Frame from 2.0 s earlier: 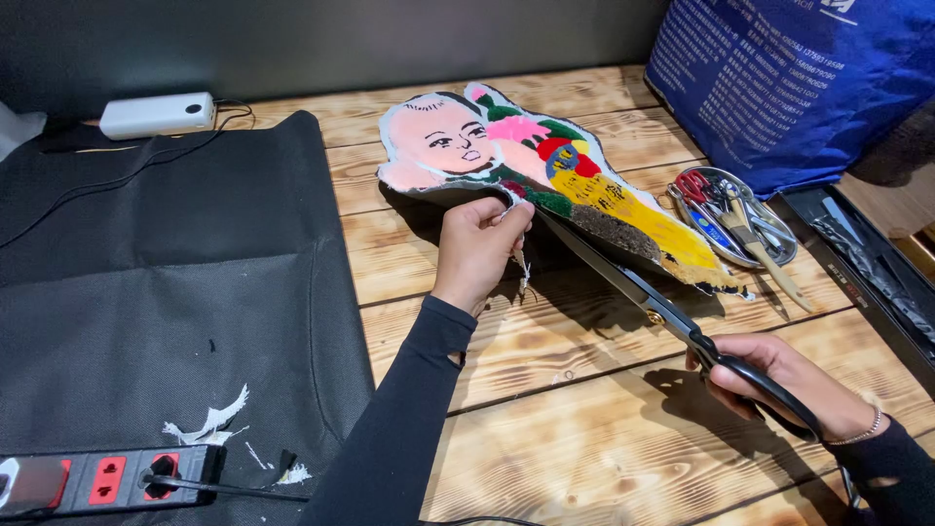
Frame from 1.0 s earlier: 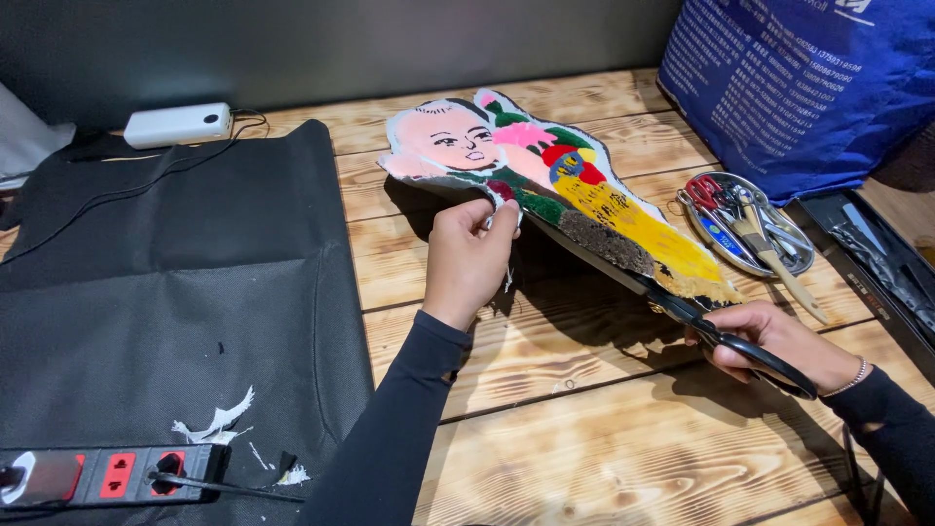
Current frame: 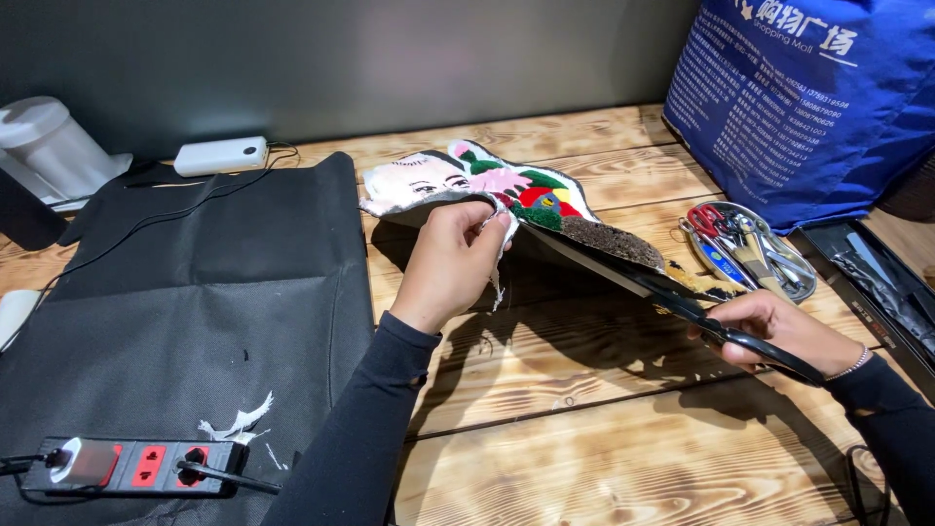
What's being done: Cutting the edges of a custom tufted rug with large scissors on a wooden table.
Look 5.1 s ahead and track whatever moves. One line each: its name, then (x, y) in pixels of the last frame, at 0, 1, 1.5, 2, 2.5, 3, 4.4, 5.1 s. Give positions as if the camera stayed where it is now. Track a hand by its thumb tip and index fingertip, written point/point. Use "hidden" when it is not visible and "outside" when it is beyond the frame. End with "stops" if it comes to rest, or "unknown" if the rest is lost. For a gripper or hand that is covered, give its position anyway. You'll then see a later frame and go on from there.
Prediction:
tufted rug of child with rooster: (538, 207) (532, 215) (528, 216) (527, 217) (526, 218) (524, 218) (518, 219) (516, 222)
large black-handled scissors: (681, 305) (668, 320) (666, 319) (662, 321) (662, 328) (649, 330) (635, 315) (630, 315)
left hand: (506, 217)/(504, 239) (501, 230)/(496, 248) (499, 229)/(497, 248) (498, 231)/(498, 250) (495, 232)/(491, 251) (490, 231)/(488, 245) (476, 235)/(466, 238) (476, 231)/(468, 230)
right hand: (717, 358)/(711, 346) (700, 357)/(683, 333) (701, 365)/(686, 338) (700, 370)/(680, 335) (694, 377)/(686, 358) (689, 373)/(680, 373) (668, 357)/(659, 348) (660, 359)/(644, 342)

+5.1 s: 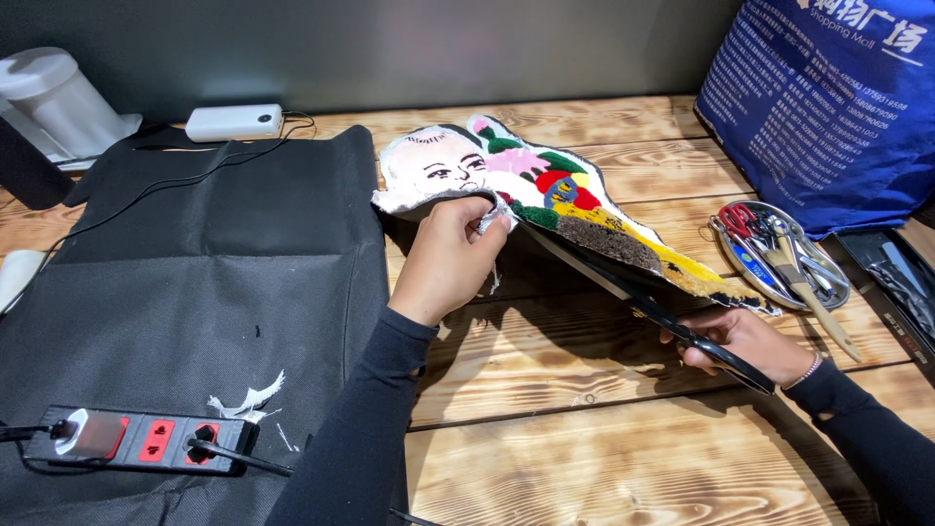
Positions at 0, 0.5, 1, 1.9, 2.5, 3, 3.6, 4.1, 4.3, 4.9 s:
large black-handled scissors: (654, 313) (656, 311) (663, 323) (671, 345) (677, 357) (673, 377) (670, 386) (665, 383) (664, 383) (661, 394)
left hand: (508, 218)/(498, 217) (505, 225)/(499, 231) (508, 229)/(506, 234) (520, 243)/(521, 258) (524, 252)/(528, 261) (522, 256)/(525, 274) (521, 258)/(528, 274) (521, 255)/(527, 271) (524, 253)/(531, 268) (518, 259)/(519, 278)
right hand: (684, 360)/(667, 341) (686, 361)/(671, 343) (691, 370)/(673, 350) (706, 395)/(690, 394) (718, 410)/(695, 410) (698, 435)/(686, 433) (701, 444)/(680, 443) (689, 442)/(674, 438) (684, 442)/(674, 438) (692, 453)/(680, 448)

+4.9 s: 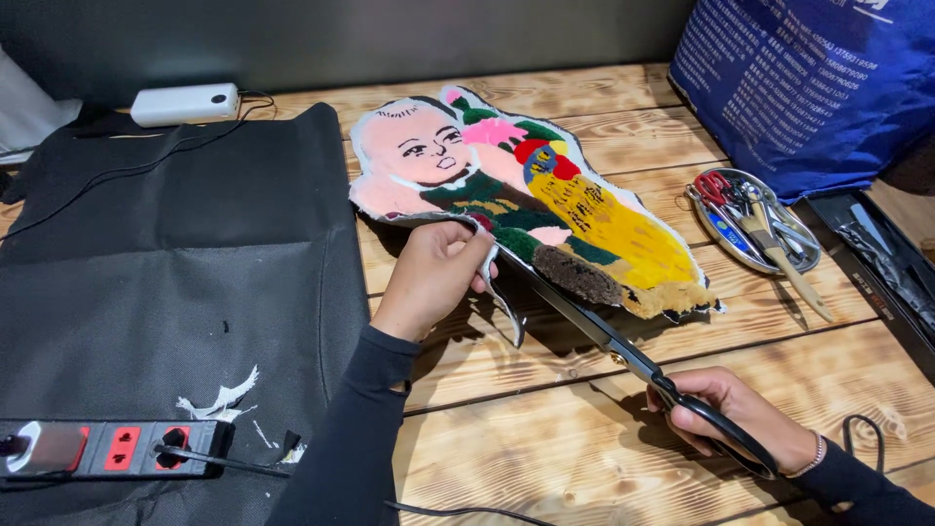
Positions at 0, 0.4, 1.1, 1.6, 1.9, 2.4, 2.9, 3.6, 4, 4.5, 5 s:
large black-handled scissors: (637, 362) (629, 375) (631, 395) stops
left hand: (492, 236)/(494, 255) (476, 265)/(478, 280) (483, 278)/(477, 289) (484, 274)/(481, 285) (484, 271)/(481, 284) stops
right hand: (666, 418)/(655, 413) (662, 431)/(651, 425) (657, 450)/(652, 449) (660, 450)/(655, 447) (663, 451)/(653, 442) (664, 448)/(654, 440) (654, 441)/(651, 443) (661, 440)/(655, 445) (662, 445)/(652, 448) (658, 442)/(657, 453) (667, 444)/(656, 449)

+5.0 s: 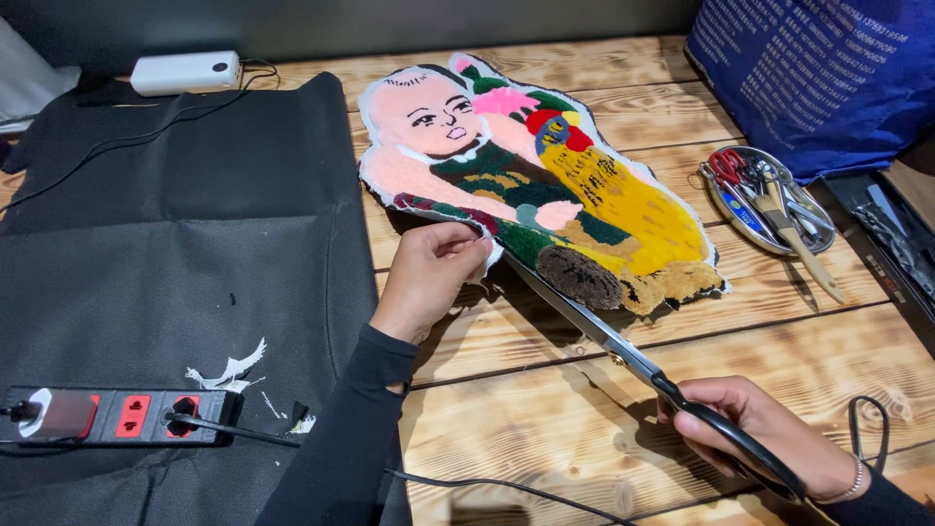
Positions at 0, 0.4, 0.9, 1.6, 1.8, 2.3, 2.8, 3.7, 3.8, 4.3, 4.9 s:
tufted rug of child with rooster: (535, 186) (531, 189) (520, 207) (514, 224) (511, 226) (506, 223) stops
large black-handled scissors: (643, 368) (729, 364) (678, 288) (627, 274) (620, 261) (608, 249) (603, 245) (583, 254) (582, 253) (578, 241) (574, 232)
left hand: (489, 244)/(492, 251) (482, 258)/(484, 271) (454, 287)/(460, 290) (423, 302)/(433, 303) (421, 305)/(429, 305) (419, 302)/(430, 305) (421, 300)/(433, 304) (413, 300)/(427, 303) stops
right hand: (674, 422)/(662, 427) (805, 436)/(779, 399) (738, 322)/(712, 293) (685, 287)/(654, 280) (670, 275)/(645, 273) (656, 257)/(645, 263) (652, 251)/(639, 256) (631, 261)/(604, 258) (628, 260)/(599, 255) (616, 249)/(584, 239) (615, 234)/(586, 228)

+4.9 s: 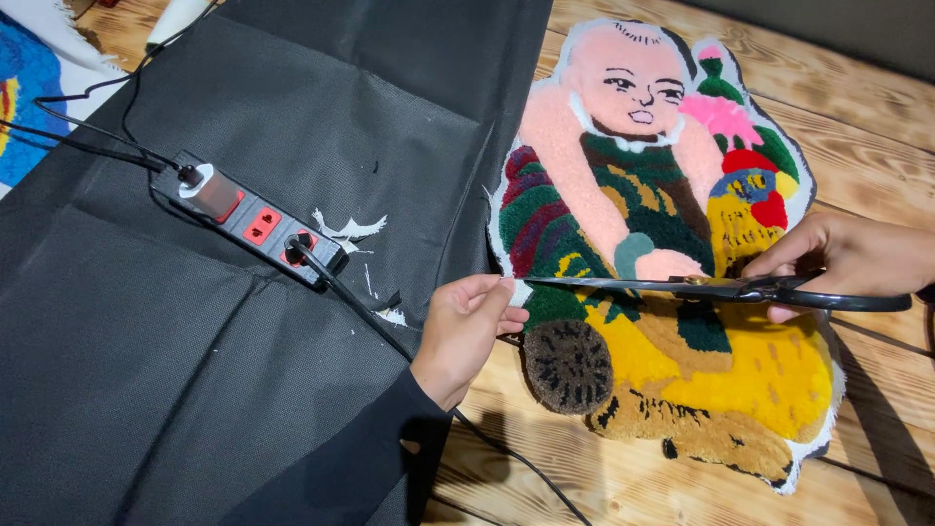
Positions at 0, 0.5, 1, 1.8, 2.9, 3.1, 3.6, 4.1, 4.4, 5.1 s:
tufted rug of child with rooster: (652, 248) (652, 248) (655, 250) (654, 251) (648, 258) (645, 266) (650, 265) (662, 268) (664, 269) (663, 258)
large black-handled scissors: (723, 291) (735, 286) (721, 308) (712, 309) (738, 326) (739, 380) (727, 494) (680, 517) (670, 517) (629, 515)
left hand: (509, 280)/(521, 288) (510, 287)/(520, 295) (511, 291)/(515, 290) (509, 292)/(518, 296) (498, 281)/(508, 290) (499, 282)/(508, 290) (536, 330)/(515, 339) (526, 332)/(518, 342) (532, 327)/(524, 340) (538, 327)/(534, 336)
right hand: (776, 321)/(741, 294) (808, 327)/(761, 301) (773, 344)/(731, 318) (759, 344)/(719, 315) (780, 383)/(761, 352) (783, 452)/(765, 413) outside outside outside outside

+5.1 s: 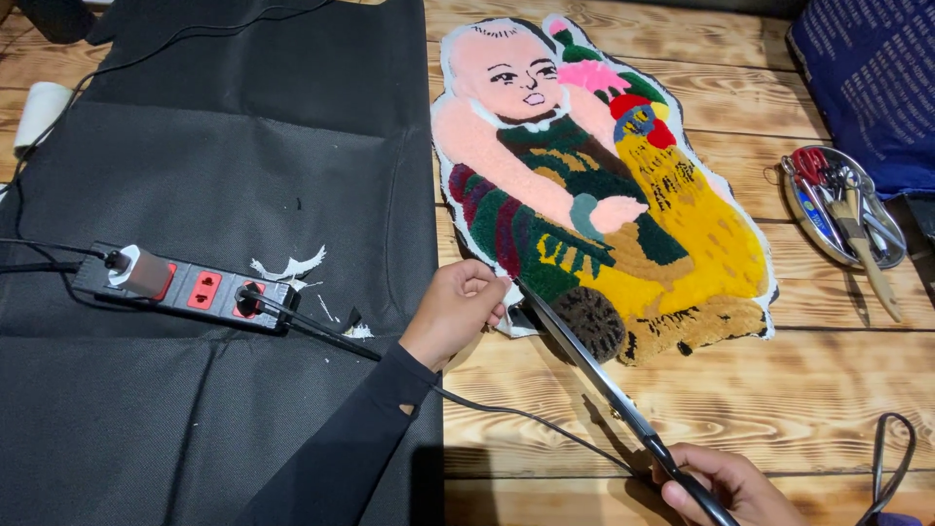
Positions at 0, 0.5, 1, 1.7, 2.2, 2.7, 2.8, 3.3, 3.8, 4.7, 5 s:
right hand: (667, 495)/(662, 484) (665, 495)/(659, 485) (681, 487)/(659, 485) (676, 491)/(658, 492) (666, 489)/(652, 491) (665, 494)/(652, 483) (668, 494)/(656, 490) (671, 508)/(666, 485) (651, 509)/(666, 473) (668, 509)/(663, 480) (665, 502)/(660, 474)

